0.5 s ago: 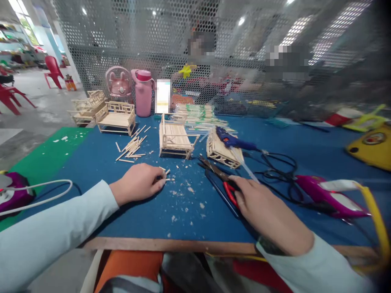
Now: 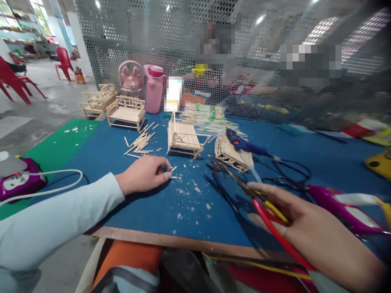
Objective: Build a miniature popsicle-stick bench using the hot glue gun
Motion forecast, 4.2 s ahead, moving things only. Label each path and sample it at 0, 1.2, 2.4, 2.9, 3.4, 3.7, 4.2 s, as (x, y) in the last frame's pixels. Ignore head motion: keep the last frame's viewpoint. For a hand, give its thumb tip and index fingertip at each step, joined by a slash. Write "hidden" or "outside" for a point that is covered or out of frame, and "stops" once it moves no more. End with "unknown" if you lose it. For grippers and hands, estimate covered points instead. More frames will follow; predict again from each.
red and yellow handled scissors: (254, 197) (216, 160) (199, 176) (196, 178) (202, 170) (212, 160) (219, 156)
short wooden stick piece: (173, 169) (190, 169) (183, 153) (184, 157) (185, 159) (173, 169) (174, 168)
left hand: (168, 174)/(168, 172) (191, 174)/(191, 172) (182, 153)/(179, 163) (181, 157)/(183, 159) (184, 161)/(183, 164) (173, 174)/(165, 178) (165, 165)/(165, 163)
right hand: (247, 211)/(246, 189) (191, 166)/(200, 153) (189, 184)/(182, 174) (181, 180)/(187, 183) (190, 172)/(194, 183) (194, 165)/(200, 166) (204, 157)/(212, 173)

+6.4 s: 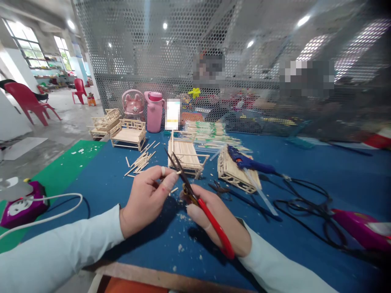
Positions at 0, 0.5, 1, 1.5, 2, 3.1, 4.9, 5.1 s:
red and yellow handled scissors: (194, 197) (194, 198) (195, 194) (219, 183) (222, 181) (193, 199) hidden hidden
short wooden stick piece: (178, 173) (180, 175) (179, 174) (188, 194) (187, 195) (179, 177) hidden hidden
left hand: (175, 174)/(176, 183) (175, 176)/(177, 184) (176, 175)/(176, 186) (189, 196)/(187, 198) (192, 200)/(196, 192) (175, 179)/(173, 189) (177, 190)/(173, 190) (174, 191)/(171, 193)
right hand: (181, 204)/(186, 204) (185, 208)/(183, 207) (181, 197)/(193, 209) (186, 192)/(193, 194) (187, 190)/(194, 187) (182, 210)/(181, 206) unknown

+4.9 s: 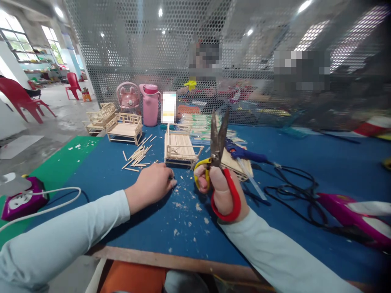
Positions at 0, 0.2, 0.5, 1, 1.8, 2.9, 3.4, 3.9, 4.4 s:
red and yellow handled scissors: hidden hidden (202, 173) (206, 175) (200, 174) (190, 184) (190, 184) (190, 186) (206, 175)
short wooden stick piece: hidden hidden (177, 179) (183, 182) (171, 164) (174, 167) (175, 168) (174, 169) (180, 175)
left hand: (173, 180)/(170, 181) (171, 182)/(168, 183) (175, 178)/(173, 182) (183, 187)/(183, 184) (177, 164)/(173, 172) (174, 167)/(169, 180) (174, 170)/(173, 181) (173, 170)/(167, 183) (183, 172)/(178, 188)

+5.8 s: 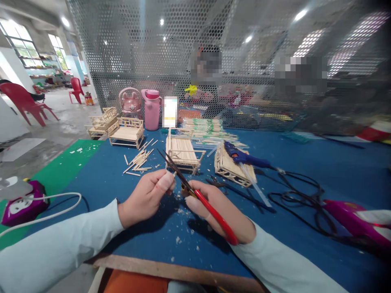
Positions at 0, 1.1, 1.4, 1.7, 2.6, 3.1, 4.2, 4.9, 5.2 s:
red and yellow handled scissors: (192, 191) (192, 190) (211, 173) (206, 174) (225, 218) (216, 212) stops
dark blue handled pliers: (235, 191) (235, 191) (235, 191) (235, 191) (235, 191) (228, 195) (255, 197) (252, 201) (260, 191)
short wooden stick piece: (174, 174) (176, 175) (175, 196) hidden hidden hidden hidden hidden hidden
left hand: (174, 171)/(168, 193) (176, 173)/(165, 192) (176, 192)/(163, 203) (181, 189)/(165, 196) (181, 199)/(178, 205) (190, 214)/(176, 218) (213, 250)/(201, 241) (204, 218)/(209, 220) (175, 194)/(175, 184)
right hand: (180, 197)/(189, 201) (179, 198)/(202, 208) (196, 172)/(213, 187) (192, 175)/(211, 190) (227, 228)/(246, 242) (226, 199)/(237, 213) (249, 207)/(255, 199) (233, 216)/(240, 209) (214, 200)/(205, 181)

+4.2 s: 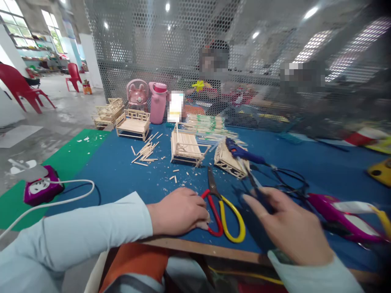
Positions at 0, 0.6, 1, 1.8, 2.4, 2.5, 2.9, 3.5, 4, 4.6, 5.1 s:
dark blue handled pliers: (255, 187) (257, 186) (269, 178) (248, 164) (220, 171) (217, 175) (210, 178) (208, 180) (202, 181) (205, 170) (203, 172)
longer thin wooden stick: hidden hidden hidden (145, 152) (194, 160) (192, 161) (191, 164) (193, 169) (189, 170) (182, 170) (180, 169)
left hand: (214, 230)/(203, 223) (211, 202)/(214, 204) (183, 182)/(183, 174) (142, 153)/(142, 156) (205, 162)/(198, 171) (204, 164)/(197, 174) (201, 169)/(193, 179) (195, 174)/(191, 184) (194, 173)/(180, 190) (186, 160)/(178, 180) (187, 159)/(184, 174)
right hand: (247, 196)/(253, 190) (236, 201)/(243, 196) (222, 187)/(215, 171) (220, 170)/(219, 160) (223, 182)/(209, 163) (222, 186)/(206, 166) (218, 190)/(201, 169) (216, 191)/(199, 172) (207, 190)/(194, 177) (213, 182)/(203, 166) (211, 184)/(202, 165)

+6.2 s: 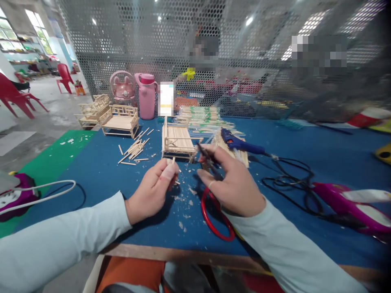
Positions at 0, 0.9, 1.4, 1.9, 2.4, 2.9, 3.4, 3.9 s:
dark blue handled pliers: (211, 164) (196, 175) (192, 180) (189, 180) (194, 172) (219, 182) (238, 178) (236, 183)
longer thin wooden stick: (173, 163) (175, 167) (177, 172) (178, 172) (175, 182) (175, 182) hidden hidden
left hand: (174, 163)/(175, 179) (179, 169)/(173, 183) (186, 173)/(176, 191) (185, 171)/(166, 194) (171, 171)/(166, 177) (172, 169)/(168, 178) (174, 175)/(169, 173) (174, 175)/(168, 175)
right hand: (199, 171)/(192, 153) (201, 184)/(182, 162) (198, 187)/(182, 176) (193, 185)/(183, 169) (202, 181)/(193, 159) (216, 188)/(221, 179) (230, 180)/(238, 175) (236, 169)/(226, 163)

